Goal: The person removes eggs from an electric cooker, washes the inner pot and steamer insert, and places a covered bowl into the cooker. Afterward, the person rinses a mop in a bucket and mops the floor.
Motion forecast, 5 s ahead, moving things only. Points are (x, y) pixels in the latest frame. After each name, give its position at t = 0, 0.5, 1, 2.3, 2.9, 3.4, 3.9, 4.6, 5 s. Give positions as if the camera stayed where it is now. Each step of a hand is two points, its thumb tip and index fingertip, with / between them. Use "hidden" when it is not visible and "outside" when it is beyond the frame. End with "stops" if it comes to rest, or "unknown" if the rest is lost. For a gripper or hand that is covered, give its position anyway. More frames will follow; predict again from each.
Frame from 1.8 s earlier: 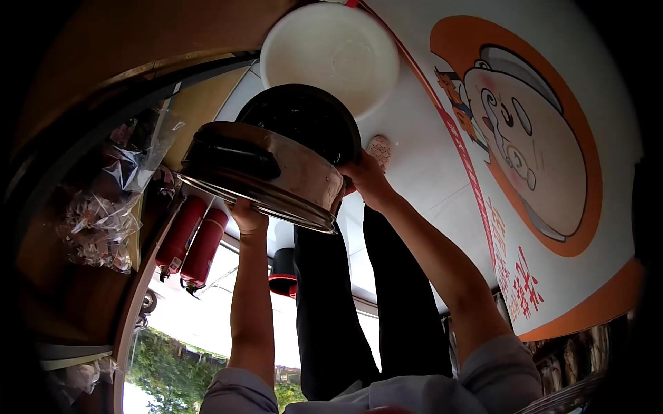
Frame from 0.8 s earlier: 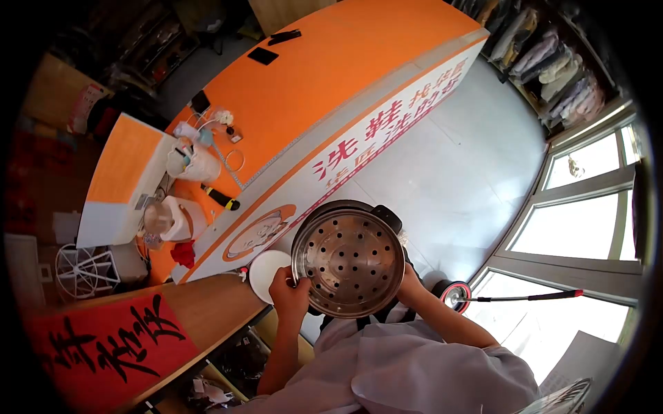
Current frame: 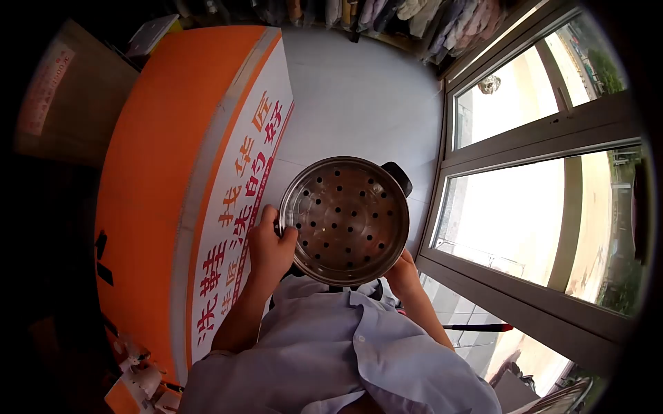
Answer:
perforated steel steamer insert: (344, 221) (377, 25) outside (112, 31) (72, 133) (93, 217) (153, 254) (171, 264) (169, 265)
black inner pot: hidden hidden hidden (134, 23) (91, 136) (88, 227) (132, 266) (160, 273) (159, 272)
left hand: (289, 229)/(278, 226) (343, 11)/(335, 8) outside (105, 39)/(108, 42) (69, 134)/(71, 137) (95, 217)/(98, 218) (156, 246)/(157, 251) (172, 260)/(175, 261) (171, 262)/(174, 260)
right hand: (387, 248)/(379, 237) (413, 40)/(405, 38) outside (123, 20)/(123, 24) (72, 121)/(74, 127) (85, 209)/(88, 215) (129, 262)/(133, 265) (158, 268)/(159, 273) (157, 273)/(159, 273)

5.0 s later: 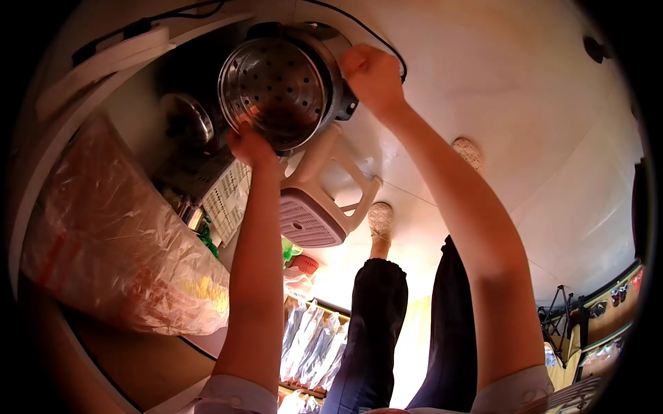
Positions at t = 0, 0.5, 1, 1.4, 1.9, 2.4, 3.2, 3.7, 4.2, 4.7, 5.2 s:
perforated steel steamer insert: (275, 93) (270, 125) (274, 91) (278, 101) stops
black inner pot: (323, 64) (298, 63) stops
left hand: (243, 120)/(243, 117) (260, 163)/(258, 165) (264, 136)/(263, 131) (364, 310)/(367, 297) (398, 378)/(396, 382) (544, 404)/(538, 408) outside outside (544, 412)/(546, 410) outside outside
right hand: (342, 61)/(343, 54) (310, 24)/(316, 19) (454, 109)/(449, 99) (494, 354)/(498, 350) (428, 384)/(425, 379) (475, 397)/(475, 393) (511, 397)/(511, 394) outside outside outside outside

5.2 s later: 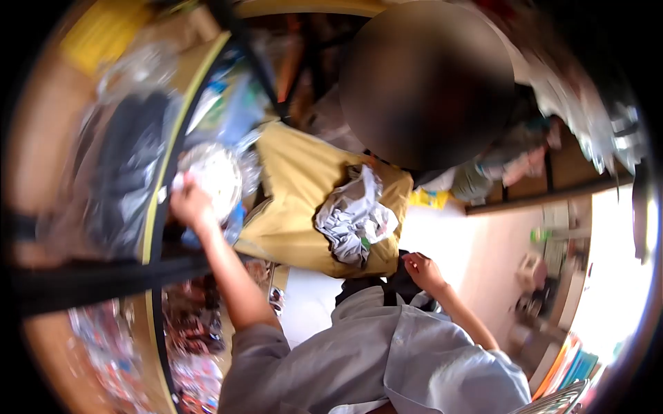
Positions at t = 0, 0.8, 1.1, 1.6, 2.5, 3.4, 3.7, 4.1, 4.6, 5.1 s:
floral enamel bowl with lid: (210, 178) (533, 315) (553, 324) (565, 312) (525, 289) stops
clear plastic bag: (202, 181) (531, 312) (551, 325) (562, 317) (524, 292) (525, 284) (525, 284) (528, 286) (524, 285) (522, 284)
left hand: (188, 172)/(188, 178) (525, 322)/(526, 319) (549, 329)/(552, 329) (564, 315)/(566, 315) (533, 274)/(532, 272) (525, 283)/(525, 283) (525, 284)/(525, 284) (524, 283)/(524, 283) (524, 282)/(524, 282) (524, 273)/(525, 275)
right hand: (408, 263)/(407, 259) (524, 325)/(533, 318) (547, 329)/(550, 329) (559, 317)/(559, 320) (524, 292)/(525, 294) (525, 287)/(525, 288) (526, 287)/(527, 288) (531, 288)/(531, 289) (523, 288)/(525, 289) (519, 296)/(522, 294)

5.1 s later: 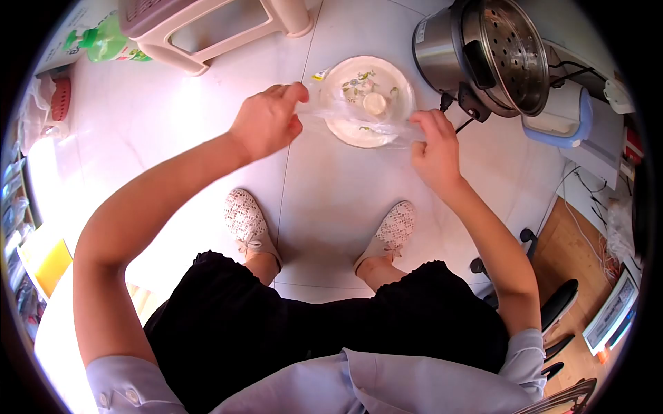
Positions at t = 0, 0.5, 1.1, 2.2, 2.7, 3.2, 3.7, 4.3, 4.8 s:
perforated steel steamer insert: (510, 57) (510, 57) (510, 57) (510, 57) (510, 57) (510, 57) (510, 57) (552, 96) (578, 161)
floral enamel bowl with lid: (366, 101) (366, 101) (366, 101) (366, 101) (366, 106) (369, 111) (371, 136) outside (516, 59)
clear plastic bag: (360, 118) (367, 128) (366, 125) (357, 153) (351, 156) (326, 148) (397, 93) (381, 117) (381, 117)
left hand: (291, 115)/(304, 100) (304, 121)/(317, 115) (314, 118)/(311, 101) (300, 94)/(317, 67) (326, 100)/(317, 105) (337, 107)/(334, 108) (304, 125)/(313, 123) outside (497, 31)/(485, 29)
right hand: (420, 140)/(416, 119) (414, 143)/(407, 134) (401, 137)/(412, 136) (406, 166)/(395, 152) (382, 189)/(366, 173) (376, 189)/(375, 175) (401, 175)/(398, 162) (551, 158)/(559, 159) (562, 211)/(566, 217)

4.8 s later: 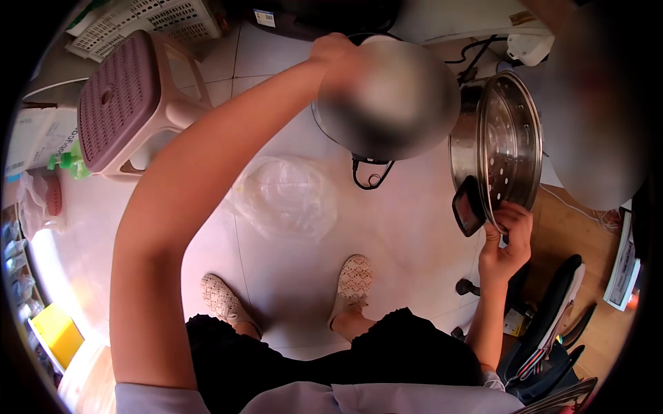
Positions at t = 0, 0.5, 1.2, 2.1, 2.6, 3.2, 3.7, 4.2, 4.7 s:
perforated steel steamer insert: (497, 153) (486, 143) (475, 132) (467, 120) (453, 114) (460, 108) (472, 117) (479, 125) (482, 133)
floral enamel bowl with lid: (394, 85) (384, 89) (382, 89) (376, 85) (376, 85) (376, 82) (389, 87) (393, 84) (392, 77)
left hand: (361, 68)/(352, 73) (354, 78)/(346, 81) (343, 66)/(331, 61) (297, 57)/(287, 62) (291, 71)/(289, 69) (326, 91)/(321, 88) (348, 90)/(344, 94) (355, 86)/(350, 94) (367, 78)/(359, 88)
right hand: (491, 217)/(498, 222) (480, 206)/(488, 211) (476, 197)/(483, 201) (467, 187)/(475, 190) (463, 185)/(467, 185) (469, 180)/(473, 185) (480, 191)/(481, 192) (485, 199)/(485, 198) (486, 201)/(486, 203)

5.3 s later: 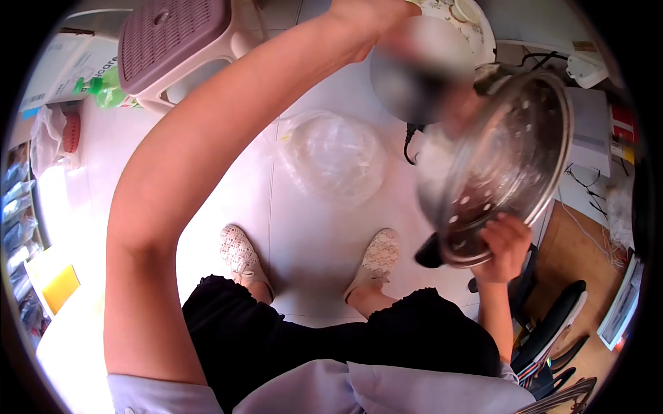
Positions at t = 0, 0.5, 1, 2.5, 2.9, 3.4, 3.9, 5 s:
perforated steel steamer insert: (497, 169) (337, 167) (366, 159) stops
black inner pot: (412, 95) (412, 95) (412, 95) (496, 97) (469, 68) (473, 77) (466, 119) (62, 72)
floral enamel bowl with lid: (443, 31) (436, 23) (434, 23) (424, 67) (345, 120) (276, 139) (222, 146) (184, 176)
left hand: (418, 13)/(416, 26) (398, 8)/(395, 22) (401, 15)/(397, 25) (393, 71)/(387, 79) (287, 144)/(292, 145) (219, 175)/(228, 175) (181, 187)/(190, 186) (169, 217)/(176, 221)
right hand: (477, 234)/(487, 231) (370, 216)/(361, 208) (463, 137)/(461, 127) (484, 98)/(489, 103) (492, 96)/(497, 96) (511, 103)/(514, 90) (534, 162)/(535, 130) outside

